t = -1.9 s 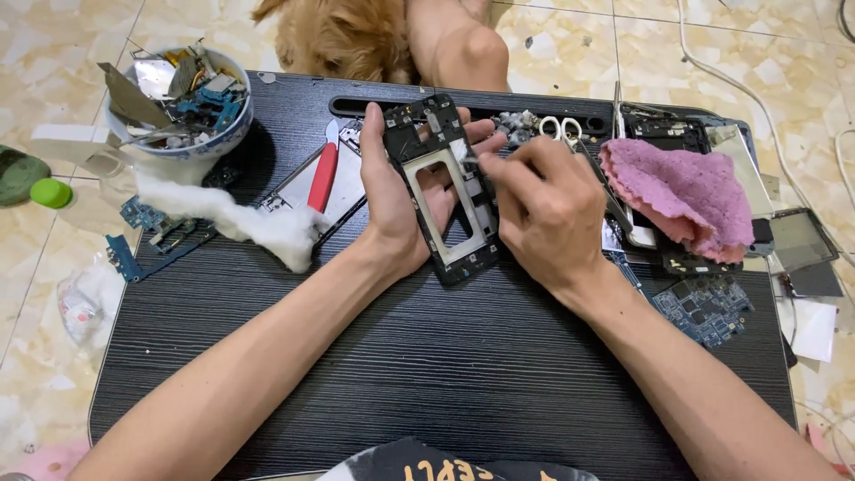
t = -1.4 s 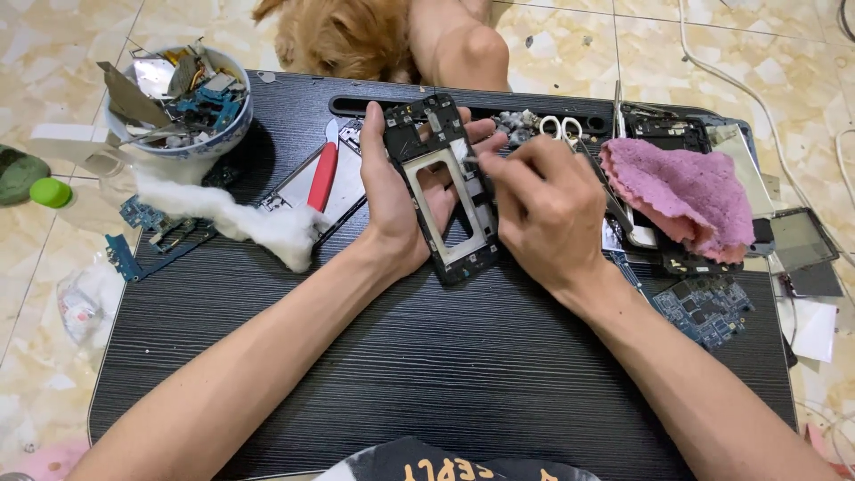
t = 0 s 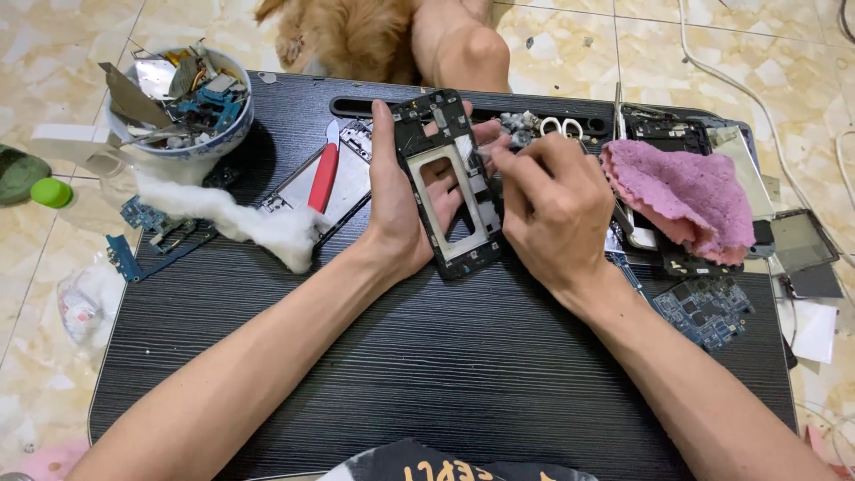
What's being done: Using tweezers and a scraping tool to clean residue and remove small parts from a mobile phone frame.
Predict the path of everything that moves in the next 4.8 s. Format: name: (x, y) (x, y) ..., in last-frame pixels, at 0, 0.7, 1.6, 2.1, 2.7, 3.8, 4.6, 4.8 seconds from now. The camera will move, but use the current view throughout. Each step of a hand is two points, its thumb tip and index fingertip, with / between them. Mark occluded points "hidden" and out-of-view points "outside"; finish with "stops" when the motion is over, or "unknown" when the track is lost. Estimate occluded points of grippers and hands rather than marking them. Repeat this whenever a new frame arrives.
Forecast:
small thin scraping tool: (488, 151) (487, 151) (486, 154) (480, 160) (487, 151) (479, 163) (475, 167) (484, 157)
left hand: (369, 106)/(491, 123) (370, 108)/(477, 113) (369, 108)/(481, 113) (368, 105)/(484, 118) (371, 106)/(472, 110) (370, 109)/(482, 119) (366, 108)/(478, 117) (368, 106)/(487, 124)
right hand: (506, 162)/(498, 157) (506, 159)/(498, 153) (508, 167)/(495, 157) (503, 168)/(491, 163) (504, 160)/(497, 153) (498, 171)/(491, 169) (497, 176)/(486, 166) (506, 171)/(493, 159)

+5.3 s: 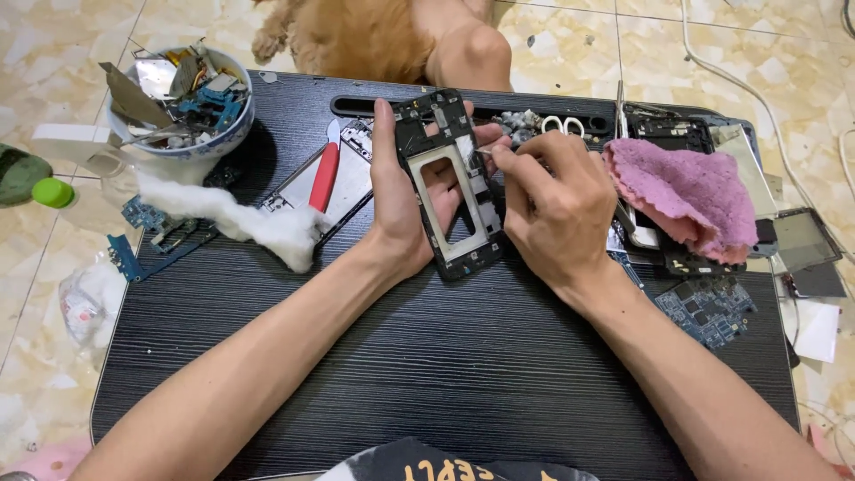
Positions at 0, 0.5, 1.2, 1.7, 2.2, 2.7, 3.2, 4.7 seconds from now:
small thin scraping tool: (488, 152) (479, 164) (485, 154) (485, 157) (483, 159) (478, 163) (505, 168) hidden
left hand: (371, 105)/(470, 107) (368, 105)/(472, 107) (369, 105)/(469, 107) (371, 109)/(471, 117) (371, 109)/(482, 119) (369, 112)/(480, 125) (372, 106)/(470, 111) (469, 146)/(471, 124)
right hand: (509, 162)/(499, 158) (503, 173)/(491, 168) (506, 164)/(499, 160) (502, 163)/(495, 160) (502, 168)/(492, 163) (497, 175)/(487, 168) (521, 165)/(519, 126) (517, 179)/(525, 168)

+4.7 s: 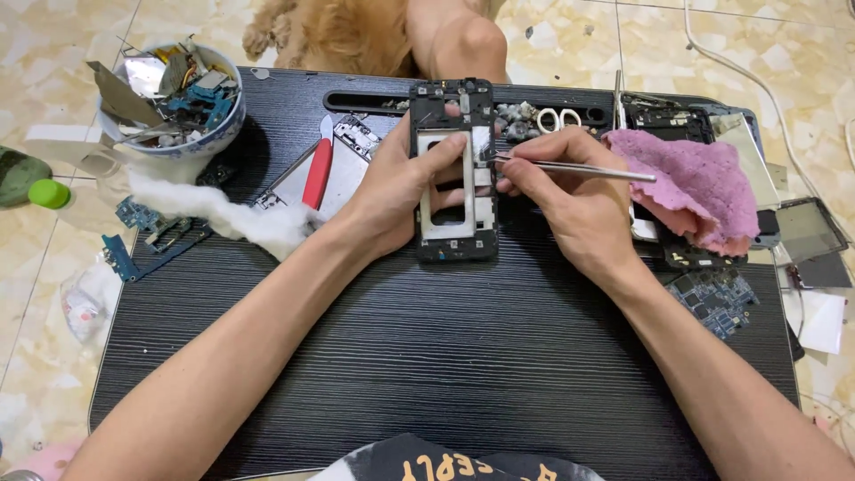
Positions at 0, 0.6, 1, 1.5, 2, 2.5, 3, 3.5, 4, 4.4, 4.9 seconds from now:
metal tweezers: (574, 167) (572, 165) (569, 171) (571, 165) (568, 174) (568, 176) (553, 188) (554, 189) (551, 187) (565, 176) (554, 188)
left hand: (462, 139)/(463, 116) (462, 140)/(470, 139) (460, 138)/(473, 141) (458, 139)/(469, 144) (459, 136)/(475, 141) (455, 128)/(464, 134) (458, 126)/(468, 129) stops
right hand: (511, 171)/(519, 159) (511, 163)/(513, 156) (504, 169)/(506, 159) (509, 162)/(512, 158) (502, 172)/(504, 167) (494, 156)/(498, 162) (503, 156)/(510, 165) (499, 156)/(506, 165) (500, 156)/(506, 163) (509, 152)/(515, 159) (501, 156)/(506, 166)

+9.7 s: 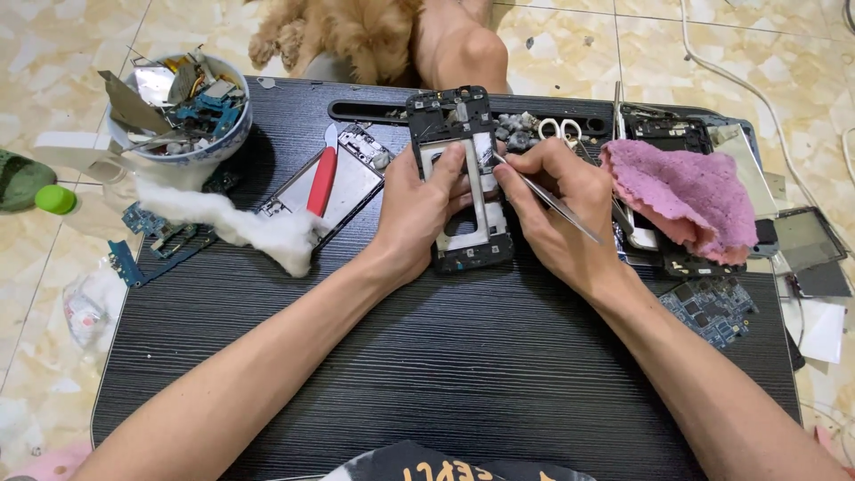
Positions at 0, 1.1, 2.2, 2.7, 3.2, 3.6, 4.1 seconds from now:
metal tweezers: (546, 198) (553, 196) (546, 205) (557, 190) (551, 198) (567, 188) (555, 193)

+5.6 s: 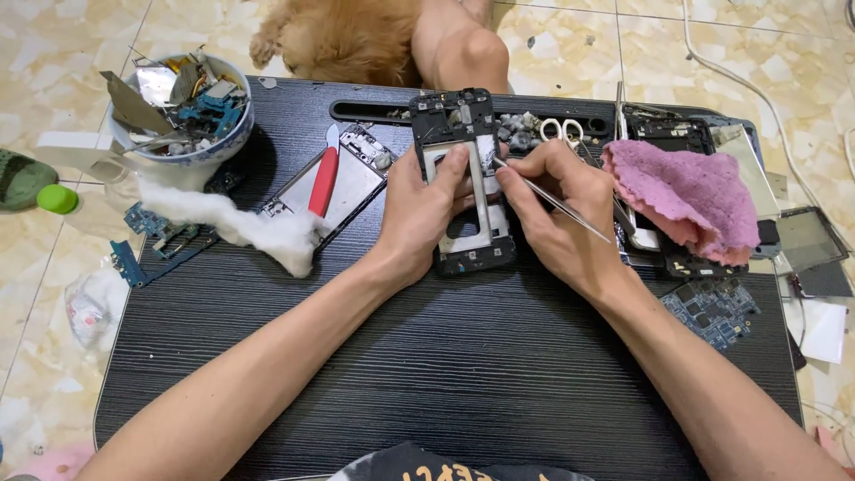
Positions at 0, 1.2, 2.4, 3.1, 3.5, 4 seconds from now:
metal tweezers: (552, 200) (565, 185) (565, 188) (555, 194) (560, 189) (562, 191)

